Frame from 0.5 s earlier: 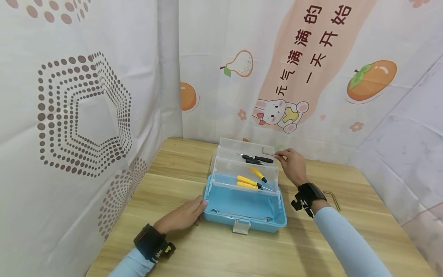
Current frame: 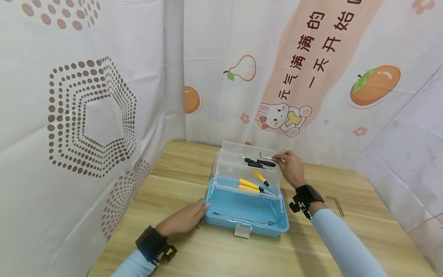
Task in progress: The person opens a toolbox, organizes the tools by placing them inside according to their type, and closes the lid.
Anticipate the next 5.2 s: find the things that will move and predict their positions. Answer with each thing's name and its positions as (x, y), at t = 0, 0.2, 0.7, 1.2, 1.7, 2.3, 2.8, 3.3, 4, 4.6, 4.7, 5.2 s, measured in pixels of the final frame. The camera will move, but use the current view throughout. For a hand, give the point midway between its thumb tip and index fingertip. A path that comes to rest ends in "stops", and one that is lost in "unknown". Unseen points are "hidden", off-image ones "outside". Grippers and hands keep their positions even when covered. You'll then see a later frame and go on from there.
medium metal hex key: (338, 203) (338, 203) (338, 203) (338, 203) (335, 201) (338, 202) (338, 196) (337, 194) (332, 190) (332, 188) (331, 187) (329, 185)
right hand: (278, 160) (278, 160) (300, 169) (346, 211) (350, 219) (351, 215) (352, 209) (350, 206) (345, 202) (342, 199) stops

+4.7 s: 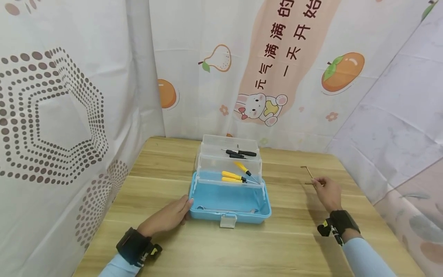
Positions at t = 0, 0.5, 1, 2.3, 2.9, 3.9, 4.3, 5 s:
medium metal hex key: (309, 172) (307, 170) (305, 168) (297, 162) (295, 160) (291, 157) (288, 155) (279, 153)
right hand: (320, 182) (318, 179) (316, 177) (309, 171) (306, 169) (301, 166) (298, 164) (290, 161)

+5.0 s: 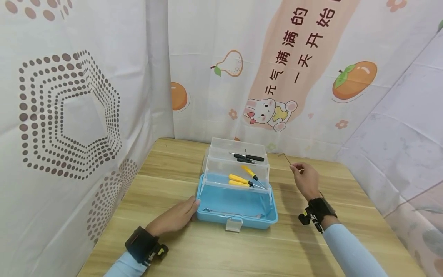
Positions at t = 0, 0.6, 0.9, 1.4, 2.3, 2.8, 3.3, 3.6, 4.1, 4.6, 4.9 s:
medium metal hex key: (287, 158) (283, 157) (280, 156) (277, 155) (267, 151) (262, 150) (255, 149) (251, 150) stops
right hand: (298, 167) (293, 166) (291, 165) (288, 163) (280, 159) (275, 157) (268, 154) (266, 153) (269, 152) (316, 191) (330, 201)

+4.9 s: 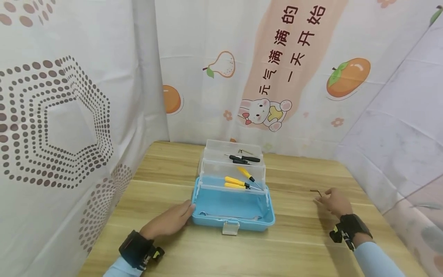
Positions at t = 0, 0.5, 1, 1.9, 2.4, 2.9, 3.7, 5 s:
long metal hex key: (320, 195) (317, 198) (314, 199) (309, 193) (305, 185) (304, 181) (303, 173) (290, 164)
right hand: (327, 199) (329, 212) (329, 213) (325, 200) (320, 193) (318, 189) (318, 182) (304, 172)

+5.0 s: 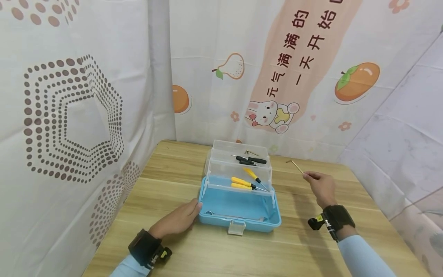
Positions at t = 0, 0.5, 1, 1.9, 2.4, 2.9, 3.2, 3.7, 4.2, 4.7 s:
long metal hex key: (297, 166) (295, 165) (289, 161) (277, 157) (270, 156) (260, 152) (255, 150) (250, 151) (248, 151) (260, 160)
right hand: (310, 175) (308, 173) (303, 169) (294, 165) (288, 163) (281, 159) (276, 156) (269, 155) (270, 154) (273, 174)

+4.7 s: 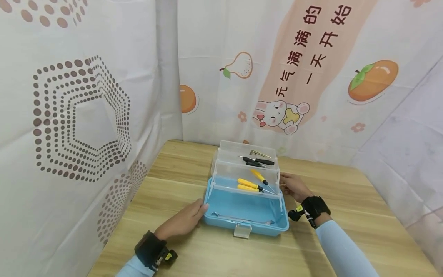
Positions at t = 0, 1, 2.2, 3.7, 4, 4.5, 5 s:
blue toolbox with clear lid: (246, 191) (249, 190) (248, 197) stops
left hand: (210, 211) (210, 210) (210, 206) (221, 206) stops
right hand: (281, 175) (292, 175) (296, 201) (277, 246) (253, 244) (255, 235) (251, 216)

